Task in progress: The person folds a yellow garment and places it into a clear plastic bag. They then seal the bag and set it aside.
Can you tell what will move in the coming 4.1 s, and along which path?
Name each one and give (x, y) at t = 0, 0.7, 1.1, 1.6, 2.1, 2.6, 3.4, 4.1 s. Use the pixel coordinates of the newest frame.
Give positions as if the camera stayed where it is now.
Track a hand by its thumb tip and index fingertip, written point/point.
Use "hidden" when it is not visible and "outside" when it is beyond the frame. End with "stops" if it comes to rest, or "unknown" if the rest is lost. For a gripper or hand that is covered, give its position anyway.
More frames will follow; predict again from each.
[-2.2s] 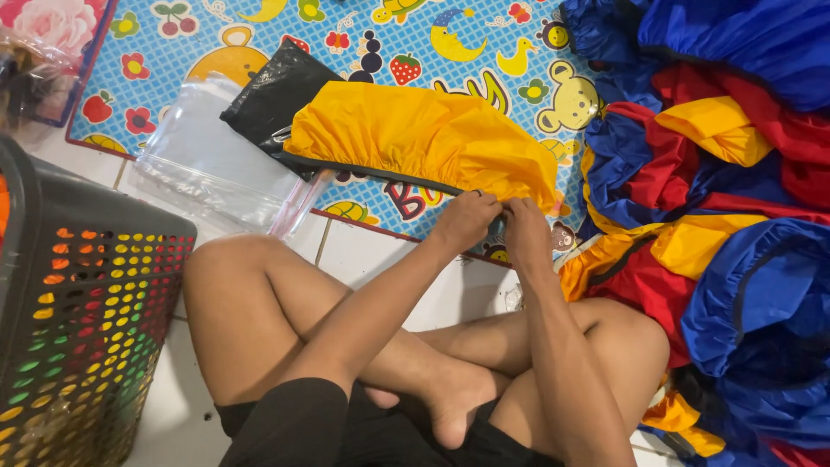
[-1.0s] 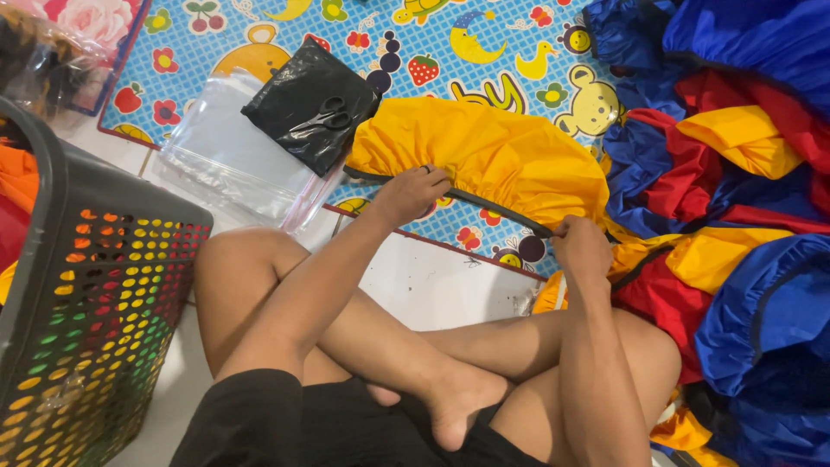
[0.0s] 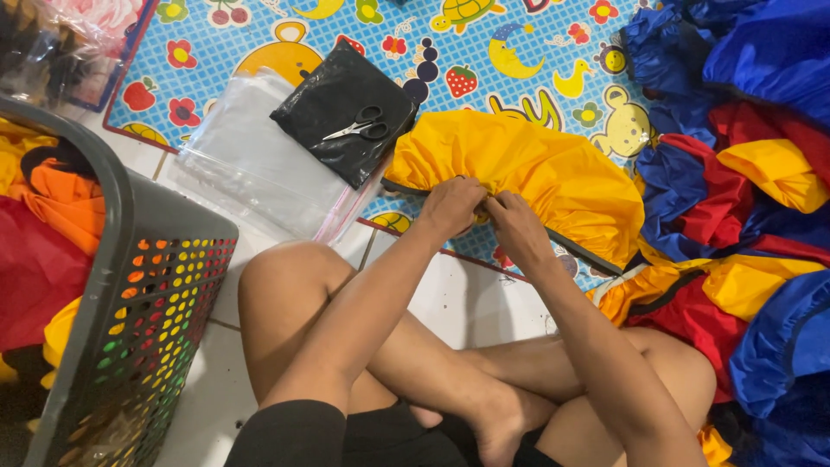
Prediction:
yellow fabric cover with black elastic trim: (519, 171) (523, 165) (522, 167) (509, 168) (499, 169) (475, 158) (519, 159) (505, 177)
left hand: (466, 195)/(470, 209) (407, 163)/(400, 158) (398, 162)/(372, 141) (385, 170)/(372, 157) (376, 184)/(365, 162) (367, 151)/(362, 133) (492, 211)/(522, 191) (441, 223)/(430, 179)
right hand: (492, 211)/(489, 211) (476, 204)/(472, 198) (463, 208)/(457, 187) (437, 202)/(431, 181) (394, 207)/(390, 178) (429, 205)/(426, 190) (519, 207)/(515, 210) (501, 221)/(497, 219)

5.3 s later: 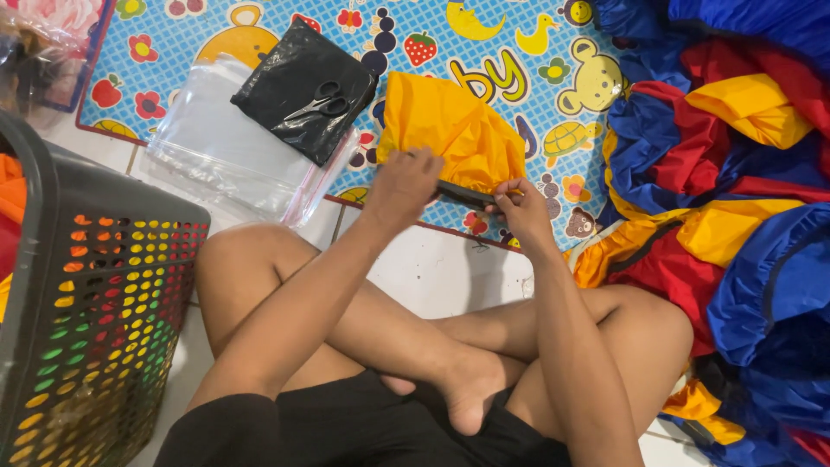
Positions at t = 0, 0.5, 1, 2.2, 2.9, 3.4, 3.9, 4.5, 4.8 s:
yellow fabric cover with black elastic trim: (451, 136) (456, 128) (460, 129) (465, 134) (465, 137) (471, 133) (481, 150) (485, 161) (488, 163)
left hand: (424, 191)/(437, 169) (462, 195)/(466, 196) (474, 210)/(476, 207) (471, 214)/(485, 208) (474, 217)/(489, 212) (480, 202)/(491, 205) (403, 163)/(421, 154) (414, 181)/(423, 176) (429, 197)/(423, 188)
right hand: (495, 196)/(495, 189) (502, 198)/(493, 190) (503, 192)/(498, 186) (499, 214)/(513, 216) (504, 216)/(524, 218) (501, 218)/(501, 214) (498, 227)/(498, 224) (507, 241)/(497, 229) (504, 241)/(498, 231)

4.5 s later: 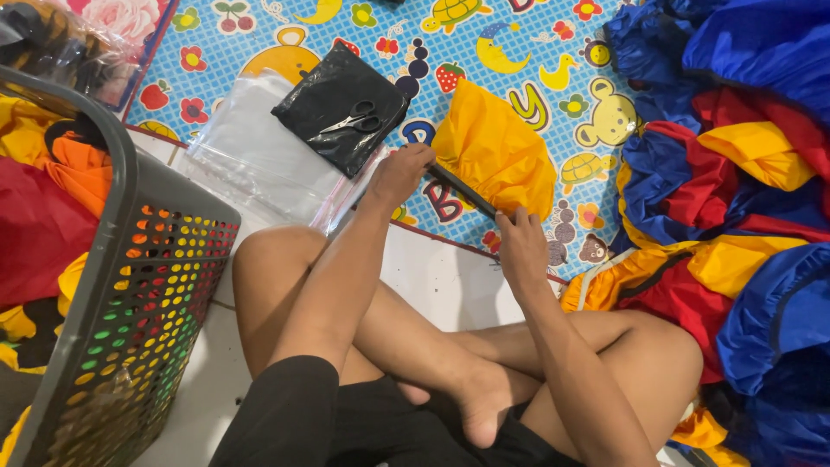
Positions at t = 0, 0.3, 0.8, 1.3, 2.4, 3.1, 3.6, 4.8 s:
yellow fabric cover with black elastic trim: (493, 153) (495, 155) (495, 153) (498, 151) (495, 146) (512, 145) (523, 179) (531, 182)
left hand: (424, 168)/(434, 164) (438, 183)/(433, 174) (456, 188)/(460, 178) (463, 191)/(482, 182) (477, 200)/(481, 193) (482, 216)/(485, 202) (482, 220)/(484, 195) (477, 199)/(479, 197)
right hand: (509, 231)/(500, 219) (505, 232)/(501, 222) (499, 227)/(493, 211) (492, 213)/(489, 206) (488, 195)/(491, 194) (503, 191)/(497, 184) (485, 249)/(486, 234) (483, 221)/(486, 196)

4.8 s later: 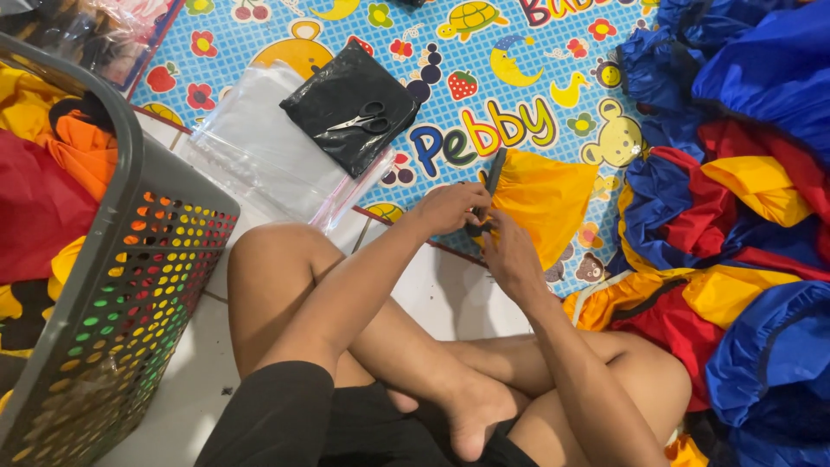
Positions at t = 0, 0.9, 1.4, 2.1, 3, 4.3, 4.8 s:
left hand: (483, 214)/(485, 211) (486, 212)/(467, 221) (484, 210)/(470, 215) (471, 205)/(476, 222) (464, 222)/(467, 224) (475, 215)/(463, 228) (480, 215)/(477, 200)
right hand: (487, 236)/(492, 211) (533, 232)/(537, 230) (526, 226)/(530, 233) (475, 251)/(478, 240) (476, 222)/(477, 217) (509, 233)/(505, 216) (484, 226)/(483, 217)

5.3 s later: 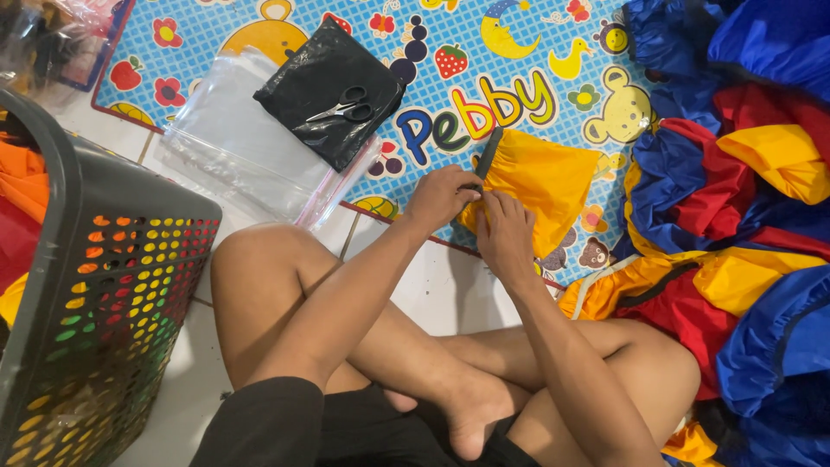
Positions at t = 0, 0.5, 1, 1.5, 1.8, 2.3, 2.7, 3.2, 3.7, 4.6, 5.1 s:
yellow fabric cover with black elastic trim: (538, 184) (534, 184) (524, 181) (521, 203) (507, 206) (499, 215) (493, 222) (499, 234) (504, 218) (501, 253) (508, 214)
left hand: (479, 192)/(479, 184) (470, 190)/(481, 188) (443, 210)/(471, 193) (445, 201)/(467, 194) (460, 191)/(450, 198) (475, 186)/(452, 206) (475, 182)/(458, 196) (474, 191)/(454, 186) (503, 205)/(492, 191) (511, 234)/(494, 220) (509, 197)/(496, 193)
right hand: (478, 211)/(480, 197) (463, 232)/(481, 190) (474, 218)/(474, 205) (504, 192)/(486, 191) (504, 228)/(518, 205) (510, 195)/(512, 183) (485, 193)/(490, 196) (477, 196)/(488, 184) (507, 205)/(524, 163) (517, 223)/(518, 205) (534, 194)/(531, 175)

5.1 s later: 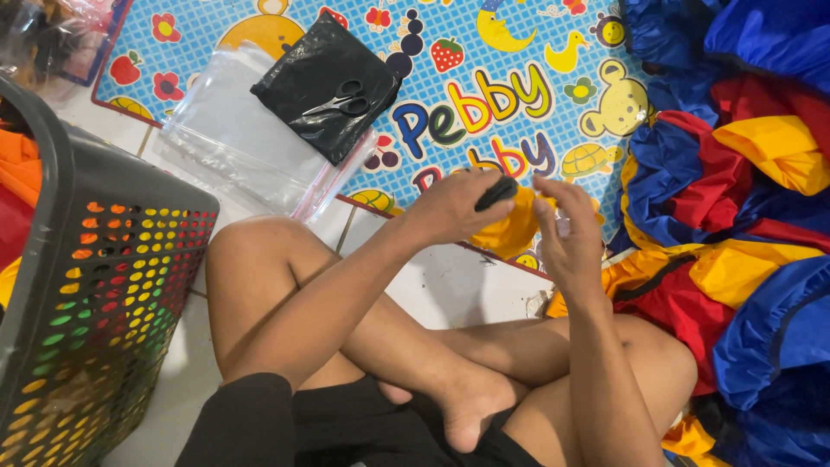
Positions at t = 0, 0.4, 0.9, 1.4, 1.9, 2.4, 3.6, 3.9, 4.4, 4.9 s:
yellow fabric cover with black elastic trim: (510, 218) (527, 133) (482, 186) (490, 168) (498, 175) (509, 199) (510, 191) (506, 199) (504, 145) (508, 153)
left hand: (511, 201)/(498, 197) (479, 124)/(483, 120) (444, 162)/(445, 152) (443, 144)/(451, 139) (449, 142)/(453, 124) (489, 165)/(509, 154) (466, 153)/(481, 145) (462, 165)/(460, 160) (480, 173)/(463, 176) (468, 177)/(462, 186)
right hand: (536, 198)/(532, 179) (577, 195)/(557, 205) (544, 207)/(539, 229) (552, 183)/(537, 190) (519, 224)/(522, 231) (511, 210)/(531, 195) (594, 178)/(584, 187) (600, 181)/(591, 181) (489, 210)/(497, 192) (490, 224)/(488, 197)

